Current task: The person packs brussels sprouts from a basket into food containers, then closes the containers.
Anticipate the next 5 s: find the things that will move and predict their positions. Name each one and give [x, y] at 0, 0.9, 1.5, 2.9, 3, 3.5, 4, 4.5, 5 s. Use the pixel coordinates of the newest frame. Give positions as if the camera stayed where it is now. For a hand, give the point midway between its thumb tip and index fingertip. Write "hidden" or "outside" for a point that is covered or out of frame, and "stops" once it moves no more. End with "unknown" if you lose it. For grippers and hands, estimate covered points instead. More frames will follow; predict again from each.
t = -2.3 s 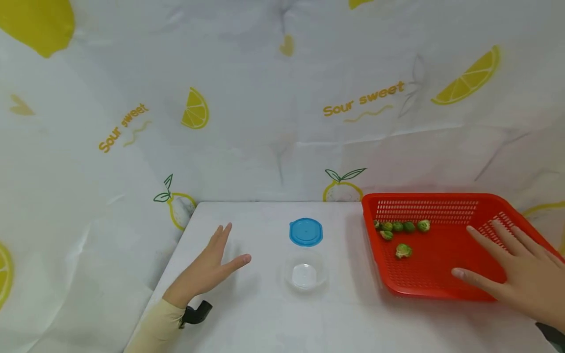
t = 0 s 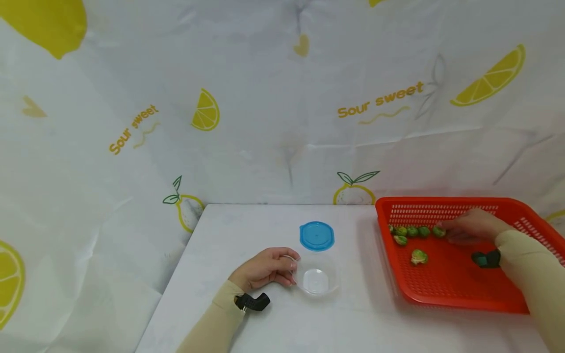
pale green brussels sprout: [439, 231] [446, 231] [427, 238] [307, 274] [308, 275] [309, 277] [307, 279] [310, 286] [310, 286]
right hand: [451, 230] [456, 229] [434, 239] [314, 274] [314, 275] [314, 278] [312, 282] [315, 279] [369, 252]

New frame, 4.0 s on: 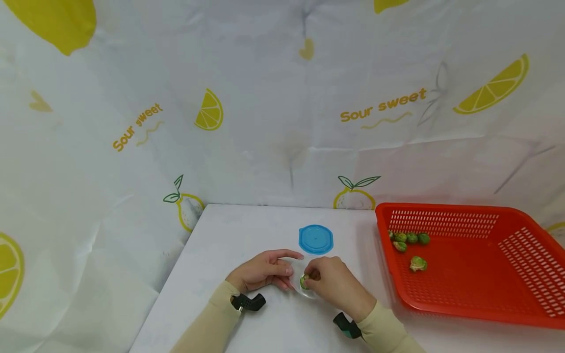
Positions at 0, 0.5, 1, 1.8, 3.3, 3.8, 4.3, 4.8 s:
dark green brussels sprout: [424, 238] [424, 238] [424, 238] [424, 238] [438, 236] [406, 238] [338, 251] [314, 265]
right hand: [310, 285] [313, 282] [368, 256] [441, 235] [445, 238] [411, 239] [346, 252] [322, 266]

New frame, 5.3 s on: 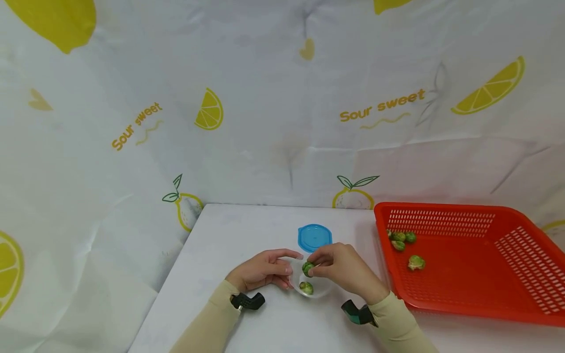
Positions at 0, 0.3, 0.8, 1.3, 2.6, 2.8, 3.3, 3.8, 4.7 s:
right hand: [315, 271] [314, 272] [313, 272] [310, 272] [373, 251] [399, 245] [427, 236] [425, 236] [422, 237]

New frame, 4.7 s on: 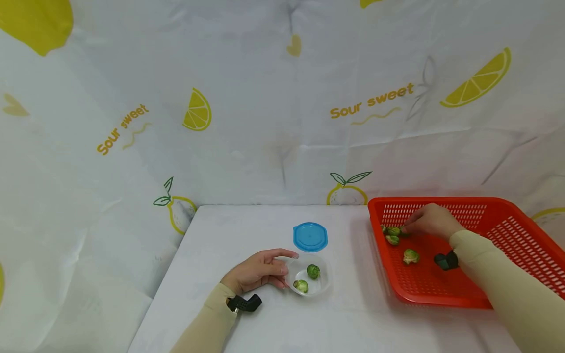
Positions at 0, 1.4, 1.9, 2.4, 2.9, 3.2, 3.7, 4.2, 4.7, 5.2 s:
green brussels sprout: [404, 230] [360, 242] [316, 259] [305, 262] [305, 264] [303, 265] [303, 266] [299, 274] stops
right hand: [414, 231] [368, 244] [324, 259] [313, 262] [311, 264] [309, 266] [309, 267] [309, 266] [340, 250] [397, 225]

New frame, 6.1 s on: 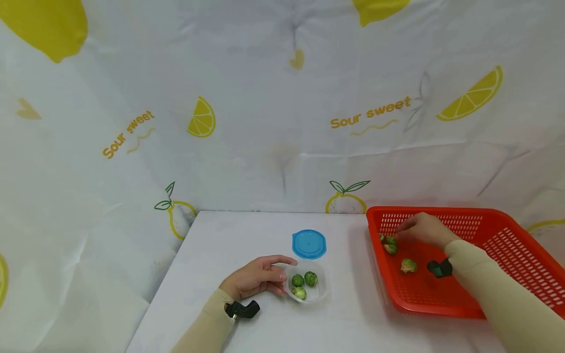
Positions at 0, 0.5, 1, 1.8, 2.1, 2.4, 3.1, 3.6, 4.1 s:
yellow-green brussels sprout: [390, 240] [391, 239] [391, 239] [404, 238] [398, 236] [369, 242] [317, 271] [312, 280] [309, 283]
right hand: [405, 236] [400, 239] [401, 241] [413, 239] [405, 239] [377, 244] [324, 273] [318, 282] [316, 285]

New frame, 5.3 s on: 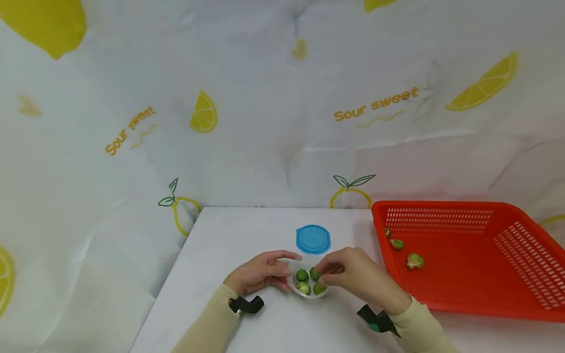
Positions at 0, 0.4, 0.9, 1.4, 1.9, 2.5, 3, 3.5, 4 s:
leafy pale brussels sprout: [415, 261] [415, 261] [415, 261] [415, 261] [415, 260] [416, 260] [415, 245] [379, 237] [329, 258]
right hand: [326, 278] [378, 257] [426, 249] [424, 256] [422, 258] [424, 257] [422, 244] [385, 236] [336, 256]

